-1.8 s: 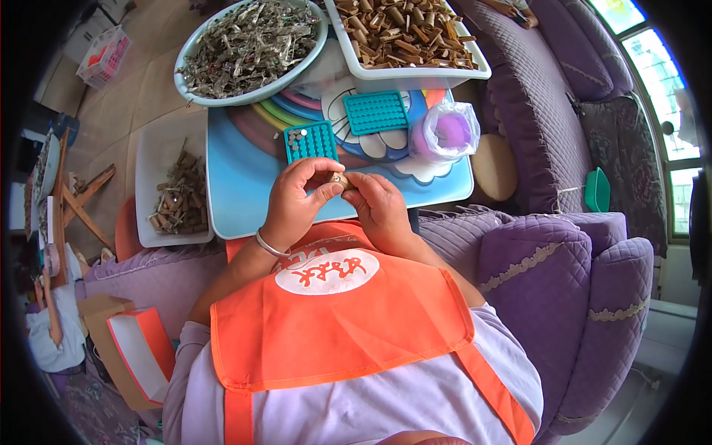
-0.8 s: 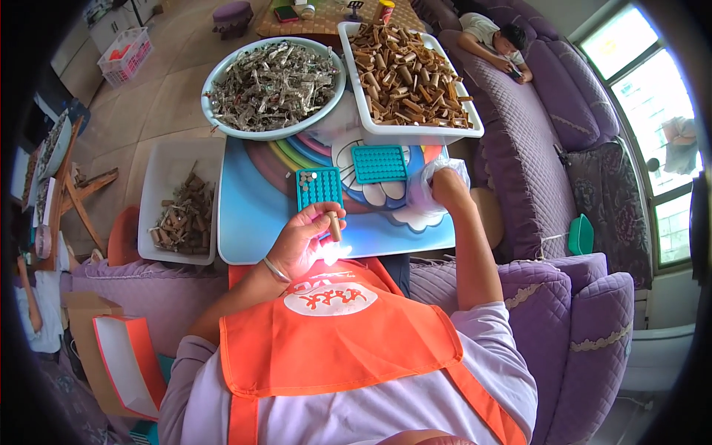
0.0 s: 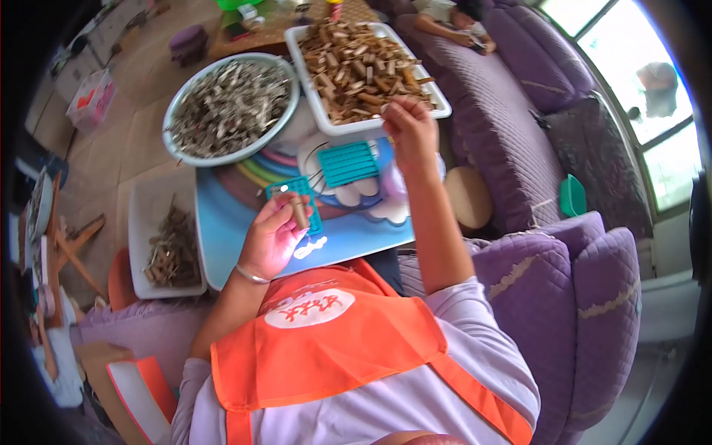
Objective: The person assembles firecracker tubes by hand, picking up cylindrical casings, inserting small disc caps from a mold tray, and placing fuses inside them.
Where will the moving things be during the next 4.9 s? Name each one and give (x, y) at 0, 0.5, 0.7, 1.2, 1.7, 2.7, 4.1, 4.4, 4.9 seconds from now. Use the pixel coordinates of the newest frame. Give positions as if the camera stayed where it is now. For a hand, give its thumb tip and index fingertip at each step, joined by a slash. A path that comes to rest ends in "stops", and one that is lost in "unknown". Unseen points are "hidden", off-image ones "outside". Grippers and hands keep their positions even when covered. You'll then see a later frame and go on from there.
brown cylindrical casing with wire: (299, 211) (298, 201) (300, 204) (300, 207) (304, 205) (305, 241) hidden hidden hidden
silver wire fuse bundle: hidden hidden hidden hidden hidden hidden (187, 153) (223, 176) (312, 230)
left hand: (288, 206)/(295, 195) (283, 193)/(292, 181) (283, 196)/(292, 184) (286, 197)/(295, 185) (290, 197)/(297, 186) (299, 232)/(300, 226) (191, 157)/(185, 152) (148, 83)/(145, 80) (305, 232)/(307, 224)
right hand: (392, 105)/(391, 105) (314, 182)/(315, 180) (315, 194)/(315, 183) (314, 193)/(313, 186) (311, 194)/(311, 187) (315, 233)/(313, 228) (308, 249)/(305, 245) (311, 253)/(308, 248) (312, 235)/(319, 220)

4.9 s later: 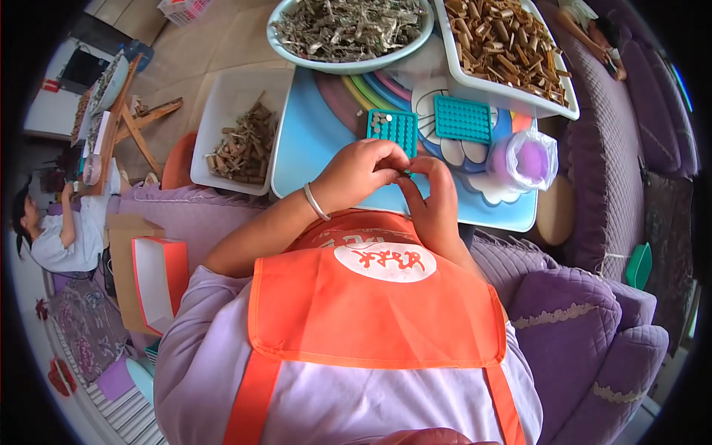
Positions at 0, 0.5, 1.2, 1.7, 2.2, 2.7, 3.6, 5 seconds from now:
brown tube casing: hidden hidden hidden hidden (426, 101) (381, 153) (404, 153) (392, 159)
silver wire fuse bundle: (403, 176) (403, 180) (454, 182) (448, 184) (440, 164) (402, 190) (423, 193) (424, 190)
left hand: (395, 174)/(401, 167) (401, 180)/(400, 168) (483, 35)/(483, 36) (486, 41)/(479, 32) (438, 114)/(437, 97) (383, 159)/(392, 145) (412, 171)/(414, 144) (384, 155)/(394, 143)
right hand: (401, 181)/(414, 168) (406, 184)/(412, 184) (459, 186)/(456, 182) (454, 187)/(449, 184) (450, 164)/(447, 167) (405, 157)/(404, 161) (423, 163)/(421, 162) (413, 177)/(412, 168)

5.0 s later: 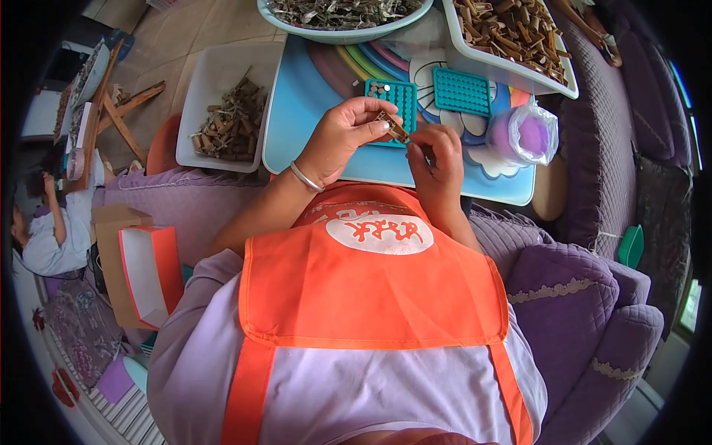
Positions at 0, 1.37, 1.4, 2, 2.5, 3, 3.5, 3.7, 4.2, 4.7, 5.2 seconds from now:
brown tube casing: (393, 127) (360, 139) (360, 140) (355, 132) (359, 136) (362, 138) (352, 137) (350, 137) (363, 140) (369, 139) (370, 96)
silver wire fuse bundle: (427, 159) (357, 166) (359, 171) (358, 169) (355, 170) (357, 170) (355, 173) (354, 171) (359, 175) (371, 174) (386, 145)
left hand: (385, 122)/(395, 110) (359, 124)/(365, 116) (359, 127)/(365, 119) (349, 120)/(358, 113) (357, 122)/(362, 117) (362, 126)/(368, 120) (351, 125)/(358, 118) (345, 122)/(354, 116) (362, 129)/(369, 122) (369, 125)/(371, 118) (361, 80)/(362, 76)
right hand: (414, 145)/(415, 136) (370, 131)/(370, 123) (370, 134)/(370, 126) (382, 102)/(381, 96) (371, 123)/(370, 115) (373, 128)/(373, 121) (380, 101)/(372, 94) (377, 102)/(372, 98) (374, 130)/(374, 127) (379, 123)/(382, 112) (387, 123)/(399, 114)

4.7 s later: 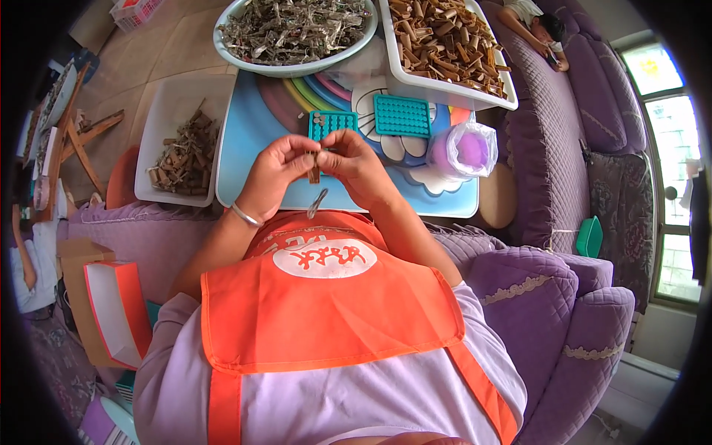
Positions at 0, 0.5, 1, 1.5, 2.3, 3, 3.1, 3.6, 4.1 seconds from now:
brown tube casing: (314, 169) (313, 128) (314, 129) (300, 134) (322, 136) (324, 132) (324, 131) (324, 162) (305, 148)
silver wire fuse bundle: (317, 202) (329, 174) (322, 178) (303, 165) (323, 175) (318, 167) (322, 169) (332, 192) (315, 189)
brown casing cover half: hidden hidden hidden hidden (348, 138) (327, 133) (326, 132) (327, 162) (306, 148)
left hand: (313, 156)/(315, 149) (305, 114)/(306, 109) (306, 123)/(306, 119) (293, 121)/(294, 114) (312, 125)/(315, 120) (323, 133)/(319, 118) (325, 135)/(321, 119) (326, 170)/(325, 151) (293, 142)/(296, 136)
right hand: (322, 154)/(325, 143) (329, 153)/(341, 144) (326, 160)/(317, 141) (416, 57)/(416, 50) (338, 132)/(338, 125) (332, 149)/(338, 135) (330, 149)/(336, 133) (332, 173)/(331, 156) (329, 171)/(332, 157)

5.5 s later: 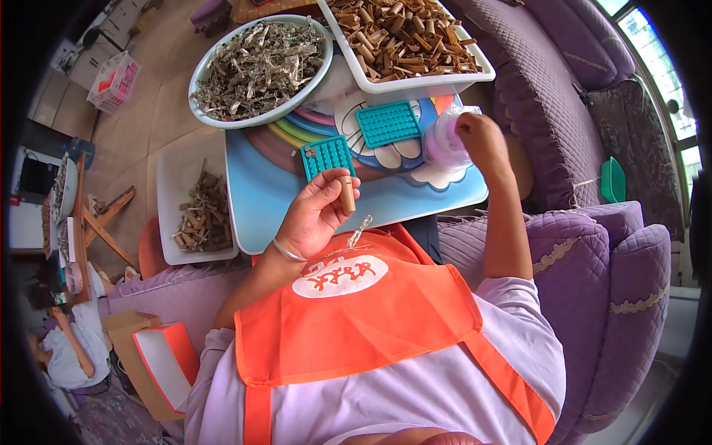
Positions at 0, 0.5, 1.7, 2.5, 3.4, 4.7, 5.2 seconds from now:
left hand: (334, 182)/(342, 172) (336, 174)/(348, 165) (338, 181)/(343, 172) (342, 194)/(343, 187) (178, 225)/(188, 223) (295, 198)/(296, 184) (298, 201)/(299, 190)
right hand: (462, 129)/(461, 128) (384, 162)/(384, 164) (354, 181)/(357, 173) (359, 195)/(360, 189) (407, 32)/(412, 28) (273, 60)/(265, 58) (270, 56)/(268, 55)

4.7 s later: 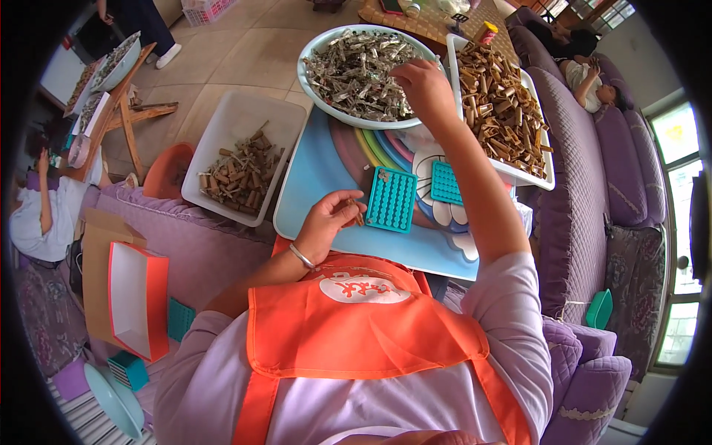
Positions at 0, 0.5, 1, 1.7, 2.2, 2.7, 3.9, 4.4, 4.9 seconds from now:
brown open casing: (358, 217) (358, 221) (357, 219) (383, 194) (382, 208) (367, 213) (366, 213) (343, 199) (353, 202)
silver wire fuse bundle: hidden (389, 72) (453, 16) (406, 248) (400, 261) hidden (420, 251) (348, 229) (352, 224)
left hand: (354, 207)/(359, 196) (355, 211)/(357, 201) (354, 210)/(357, 202) (387, 193)/(392, 174) (381, 215)/(390, 196) (369, 221)/(383, 202) (359, 205)/(368, 196) (335, 188)/(341, 180) (348, 190)/(357, 185)
right hand: (400, 78)/(395, 72) (394, 71)/(392, 68) (450, 17)/(446, 17) (412, 188)/(411, 193) (389, 219)/(392, 218) (376, 227)/(380, 220) (377, 230)/(380, 220) (361, 223)/(360, 207) (392, 179)/(391, 174)

